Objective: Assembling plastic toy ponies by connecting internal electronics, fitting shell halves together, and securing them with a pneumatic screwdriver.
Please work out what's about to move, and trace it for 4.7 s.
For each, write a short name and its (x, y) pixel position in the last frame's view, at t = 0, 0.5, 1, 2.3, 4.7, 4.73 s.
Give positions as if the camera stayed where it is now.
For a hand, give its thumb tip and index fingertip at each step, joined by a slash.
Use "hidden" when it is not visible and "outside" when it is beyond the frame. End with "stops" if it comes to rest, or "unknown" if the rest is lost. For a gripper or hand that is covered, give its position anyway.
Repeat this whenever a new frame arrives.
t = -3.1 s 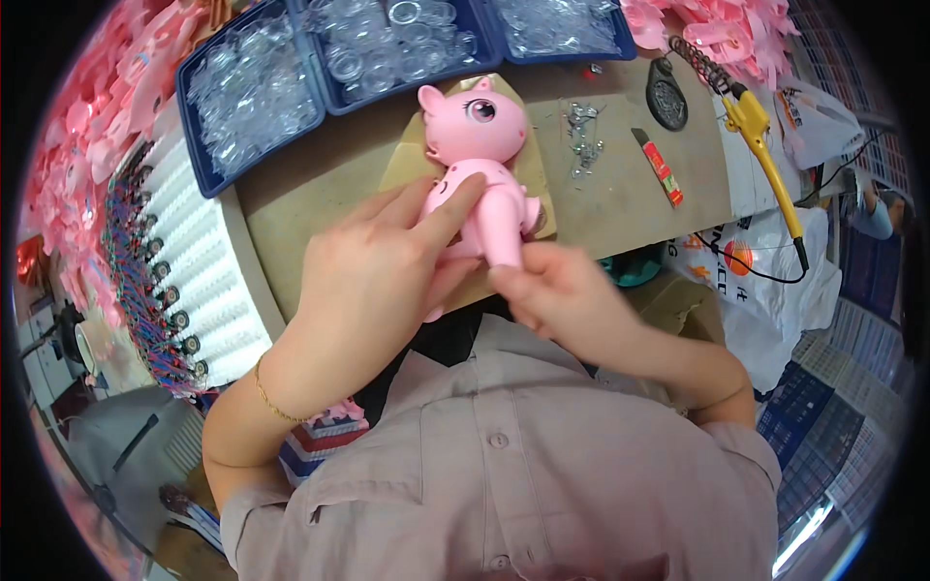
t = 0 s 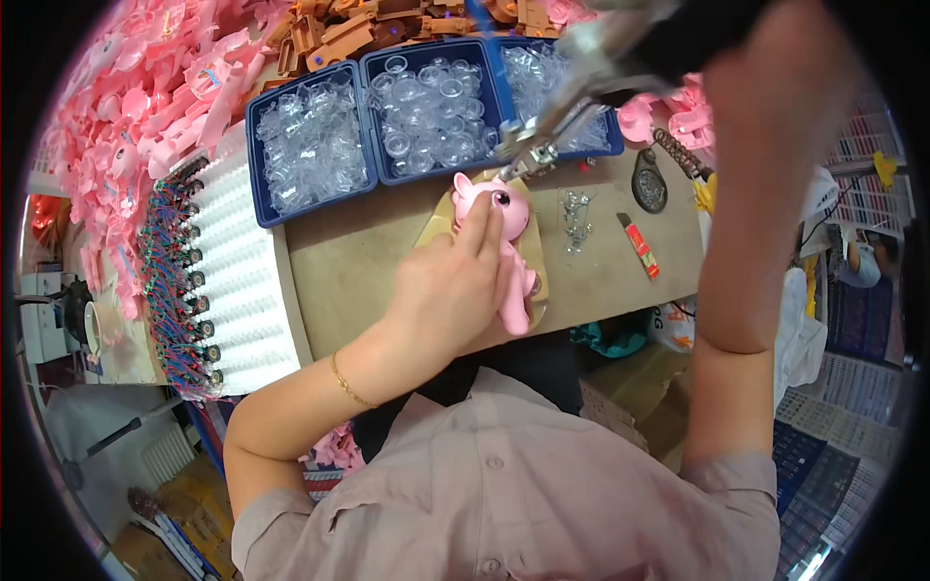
black pneumatic screwdriver: (661, 41) (637, 120) hidden (626, 81) outside outside
left hand: (494, 268)/(488, 208) (481, 267)/(483, 219) (477, 250)/(483, 207) (329, 118)/(328, 114) (399, 339)/(396, 313) (394, 326)/(393, 299)

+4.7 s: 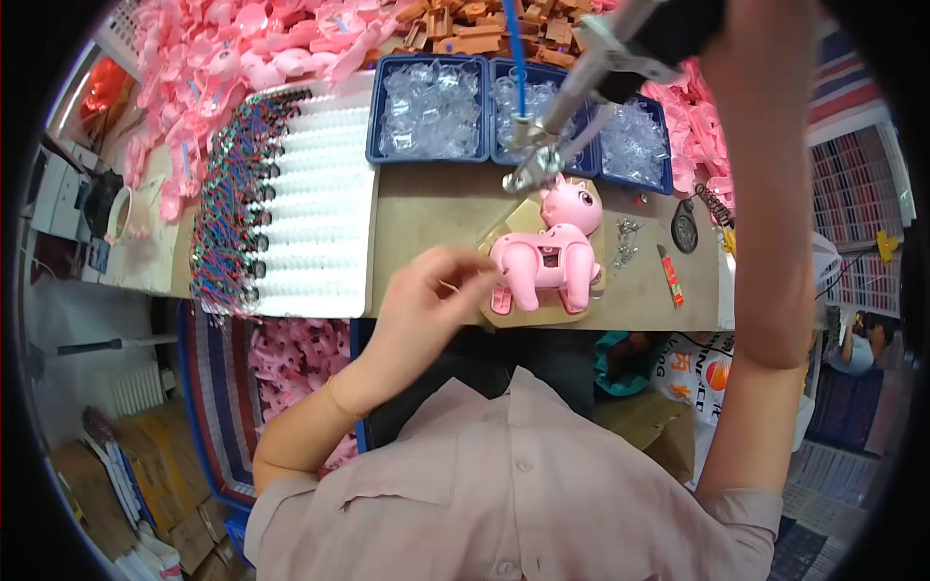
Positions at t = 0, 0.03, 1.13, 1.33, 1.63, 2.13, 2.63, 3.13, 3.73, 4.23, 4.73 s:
assembled pink toy pony: (554, 247) (554, 247) (548, 245) (553, 248) (551, 246) (538, 250) (514, 256) (510, 268) (507, 231) (495, 253) (521, 293)
black pneumatic screwdriver: (647, 38) (646, 36) outside outside stops
clear plastic cover: hidden hidden hidden hidden hidden hidden hidden hidden (564, 279) (531, 297) hidden
left hand: (488, 288)/(489, 267) (489, 274)/(489, 254) (523, 284)/(536, 243) (521, 289)/(539, 250) (523, 287)/(540, 246) (519, 294)/(537, 249) (518, 279)/(534, 231) (511, 307)/(528, 292) (532, 300)/(512, 230) (520, 317)/(497, 251) (529, 384)/(513, 283)

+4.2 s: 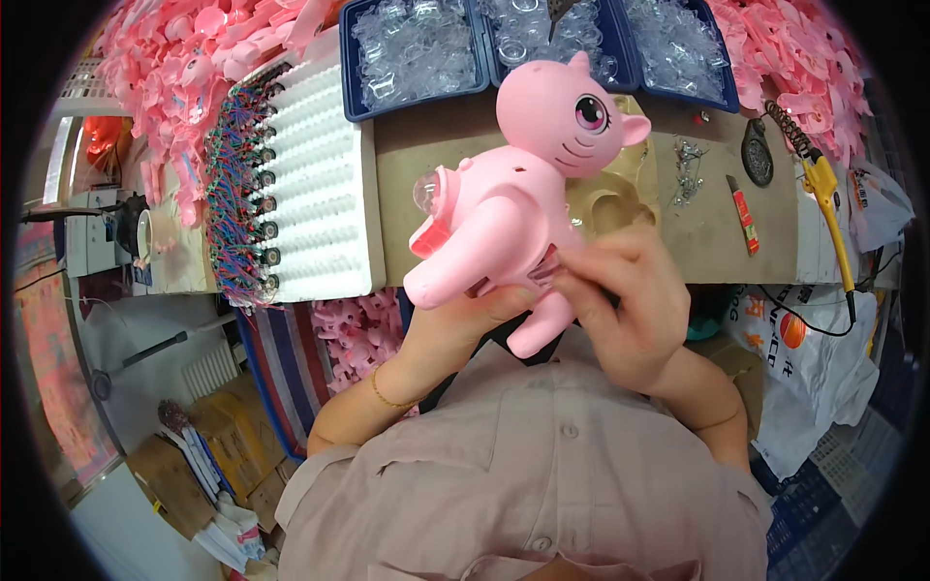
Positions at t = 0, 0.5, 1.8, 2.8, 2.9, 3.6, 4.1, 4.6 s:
assembled pink toy pony: (516, 200) (552, 245) (348, 353) hidden hidden hidden hidden hidden
pink pony shell half: hidden hidden hidden hidden hidden hidden outside (576, 188)
orange gearbox module: hidden hidden hidden hidden hidden hidden outside (424, 157)
left hand: (536, 292)/(512, 201) (559, 366)/(536, 239) (313, 342)/(359, 321) (432, 310)/(445, 263) (442, 282)/(452, 234) outside outside (381, 149)/(403, 135)
right hand: (566, 273)/(571, 250) (534, 356)/(545, 229) (535, 503)/(525, 462) outside/(673, 7) outside outside unknown

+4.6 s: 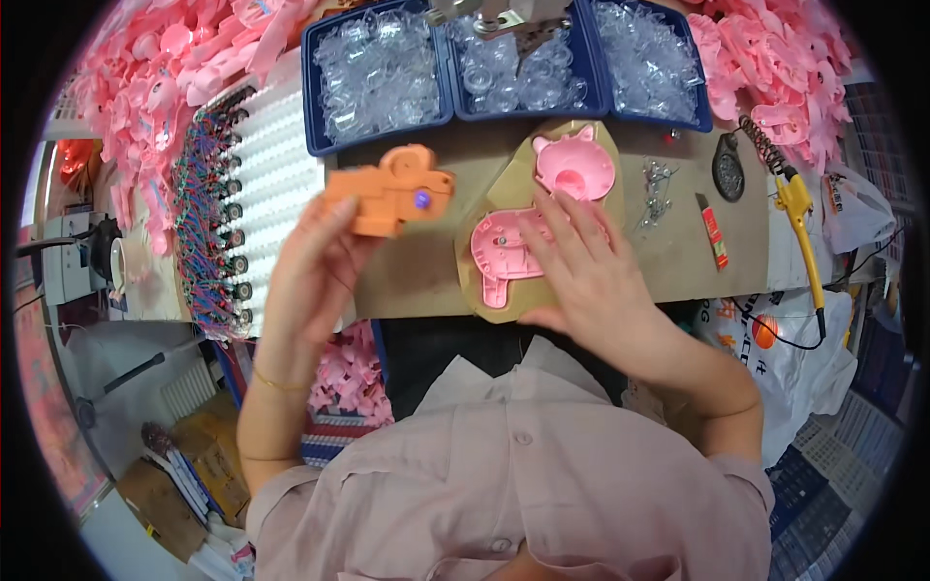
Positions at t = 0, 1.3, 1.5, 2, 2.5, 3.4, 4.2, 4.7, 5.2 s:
orange gearbox module: (387, 193) (548, 306) (571, 240) (557, 230) stops
wire harness with speaker and LEDs: hidden hidden hidden hidden (190, 271) (348, 232) (486, 251) (443, 248) (471, 263)
left hand: (342, 194)/(364, 173) (518, 329)/(535, 272) (548, 283)/(542, 224) (292, 300)/(286, 293) (200, 279)/(188, 281) (313, 261)/(311, 243) (478, 272)/(474, 267) (423, 224)/(423, 202) (463, 250)/(476, 244)
right hand: (528, 321)/(523, 231) (592, 321)/(584, 262) (609, 240)/(591, 195) (680, 226)/(666, 208) (713, 208)/(709, 162) (492, 304)/(466, 280) (488, 247)/(485, 233) (505, 281)/(502, 246) (562, 254)/(545, 237)

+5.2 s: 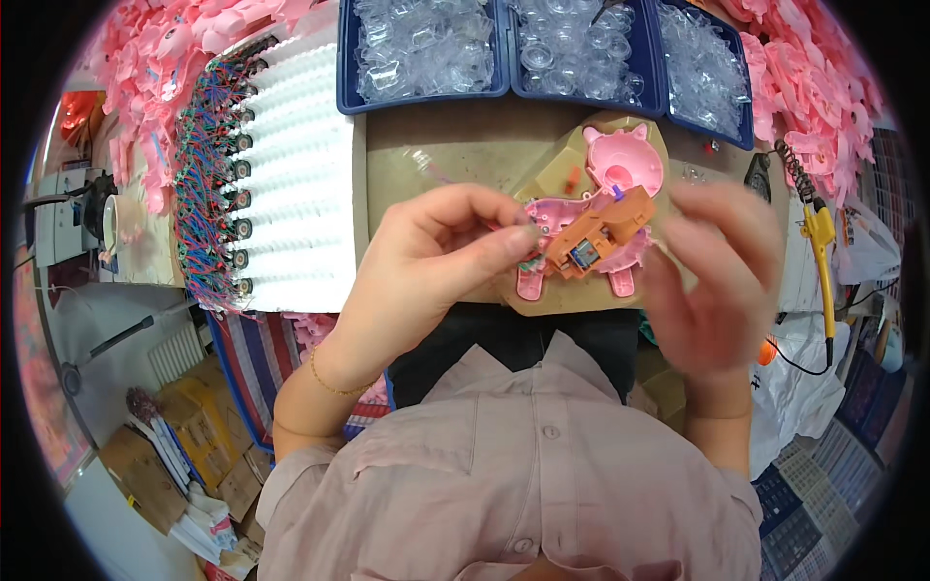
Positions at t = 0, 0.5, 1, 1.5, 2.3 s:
wire harness with speaker and LEDs: (532, 250) (516, 226) (522, 231) (384, 235) (496, 249)
yellow soldering iron: (821, 243) (821, 243) (821, 243) (821, 243) (838, 308)
left hand: (527, 234)/(536, 229) (500, 227)/(488, 215) (484, 204)/(488, 193) (383, 211)/(374, 210) (541, 279)/(543, 267)
right hand: (638, 256)/(640, 239) (552, 275)/(533, 245) (601, 240)/(575, 219) (587, 248)/(585, 200) (842, 306)/(857, 289)

